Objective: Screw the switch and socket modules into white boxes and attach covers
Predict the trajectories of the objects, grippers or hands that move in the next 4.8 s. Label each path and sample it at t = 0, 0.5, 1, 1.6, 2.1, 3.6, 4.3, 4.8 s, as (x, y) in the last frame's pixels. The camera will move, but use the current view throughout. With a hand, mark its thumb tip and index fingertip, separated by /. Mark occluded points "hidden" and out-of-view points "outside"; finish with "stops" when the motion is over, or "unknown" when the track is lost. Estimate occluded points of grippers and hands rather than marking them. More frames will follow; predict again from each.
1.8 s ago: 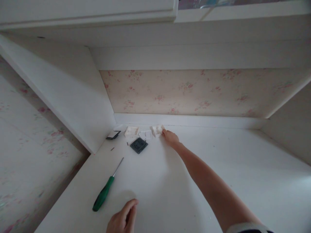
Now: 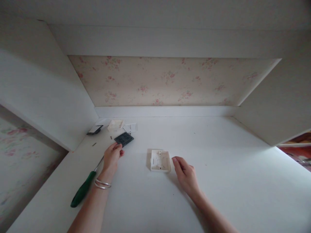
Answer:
dark gray socket module: (124, 138) (155, 151) (161, 159) stops
left hand: (124, 145)/(122, 143) (146, 155)/(147, 148) (153, 162)/(154, 155) stops
right hand: (174, 161)/(172, 161) (170, 164)/(170, 151) (167, 169)/(168, 153) (166, 169)/(167, 154) (166, 170)/(165, 156) (168, 169)/(166, 155) (168, 170)/(167, 154) (172, 163)/(169, 154)

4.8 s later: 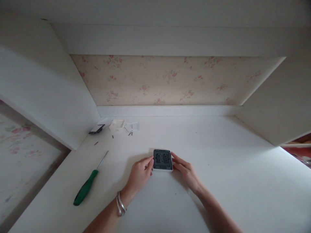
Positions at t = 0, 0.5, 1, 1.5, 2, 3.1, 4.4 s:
left hand: (153, 161)/(155, 156) (154, 160)/(156, 156) (154, 161)/(156, 156) (157, 166)/(157, 157) (157, 170)/(159, 160) (157, 170)/(158, 166) (158, 168)/(159, 159)
right hand: (174, 162)/(170, 153) (172, 162)/(170, 153) (171, 163)/(168, 156) (170, 168)/(166, 160) (170, 171)/(168, 168) (169, 171)/(169, 168) (168, 169)/(167, 153)

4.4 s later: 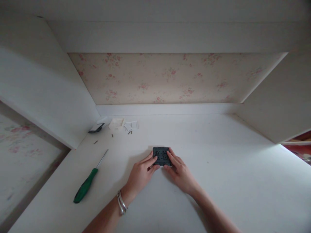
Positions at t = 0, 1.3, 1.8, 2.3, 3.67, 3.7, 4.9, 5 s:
green-handled screwdriver: (90, 178) (91, 175) (130, 169) (183, 155) (185, 150) (184, 150) (186, 155) (187, 159)
small metal screw: (129, 132) (129, 132) (129, 132) (129, 132) (130, 137) (132, 138) (151, 157) (152, 159)
left hand: (158, 166)/(159, 157) (96, 174)/(89, 175) (135, 164)/(136, 167) (185, 154)/(185, 153) (128, 137)/(129, 137) (129, 138)/(130, 138) (151, 160)/(151, 154) (151, 160)/(152, 154)
right hand: (167, 167)/(166, 151) (182, 156)/(181, 153) (174, 167)/(172, 163) (181, 163)/(176, 152) (181, 153)/(179, 150) (180, 153)/(179, 150) (192, 157)/(197, 154) (195, 156)/(199, 153)

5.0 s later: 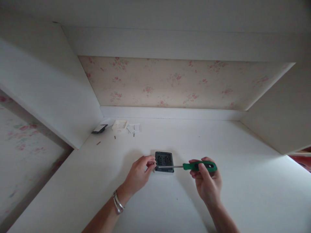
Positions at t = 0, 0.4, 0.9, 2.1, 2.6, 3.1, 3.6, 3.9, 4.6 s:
green-handled screwdriver: (191, 166) (187, 168) (184, 169) (184, 163) (174, 147) (171, 145) stops
left hand: (154, 165)/(155, 159) (154, 165)/(154, 157) (153, 165)/(153, 160) (157, 162)/(157, 154) (148, 164)/(155, 152) (148, 164)/(155, 153) (149, 164)/(154, 153) (153, 162)/(155, 153) (162, 176)/(160, 151)
right hand: (200, 164)/(204, 161) (194, 168)/(200, 164) (188, 172)/(195, 166) (185, 167)/(188, 157) (173, 147)/(174, 142) (170, 145)/(171, 141) (167, 143)/(168, 141) stops

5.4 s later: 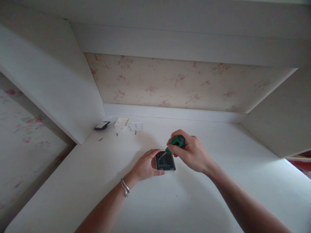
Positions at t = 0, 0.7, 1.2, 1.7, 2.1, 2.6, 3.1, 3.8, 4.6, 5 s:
green-handled screwdriver: (172, 146) (174, 146) (180, 144) (178, 147) (181, 148) (182, 148) (183, 149) (183, 149) (183, 150) (186, 150)
left hand: (164, 174)/(163, 150) (164, 175)/(163, 152) (161, 164)/(160, 152) (159, 158)/(161, 158) (159, 159)/(162, 160) (159, 159)/(162, 160) (159, 158)/(161, 158) (159, 160)/(162, 160) (158, 163)/(161, 161) (159, 160)/(162, 161)
right hand: (172, 146)/(172, 143) (174, 147)/(173, 143) (178, 142)/(178, 138) (177, 145)/(178, 143) (180, 145)/(180, 143) (181, 144)/(183, 142) (182, 145)/(183, 144) (183, 146)/(184, 144) (183, 146)/(184, 145) (187, 145)/(189, 143)

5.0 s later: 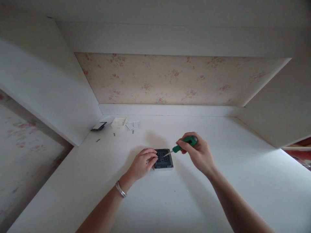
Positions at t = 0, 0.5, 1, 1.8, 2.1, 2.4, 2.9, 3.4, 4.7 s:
green-handled screwdriver: (181, 146) (197, 155) (177, 162) (177, 165) (176, 166) (176, 170) (177, 169) (175, 173) (180, 164)
left hand: (156, 157)/(159, 158) (158, 158)/(160, 158) (157, 158)/(160, 158) (157, 153)/(159, 155) (155, 151)/(157, 153) (156, 153)/(156, 148) (156, 156)/(156, 149) (155, 159)/(156, 152) unknown
right hand: (182, 141)/(183, 139) (185, 153)/(184, 147) (170, 171)/(166, 151) (174, 162)/(170, 161) (172, 162)/(170, 162) (173, 166)/(170, 167) (174, 166)/(171, 166) (176, 170)/(169, 170) (172, 163)/(172, 160)

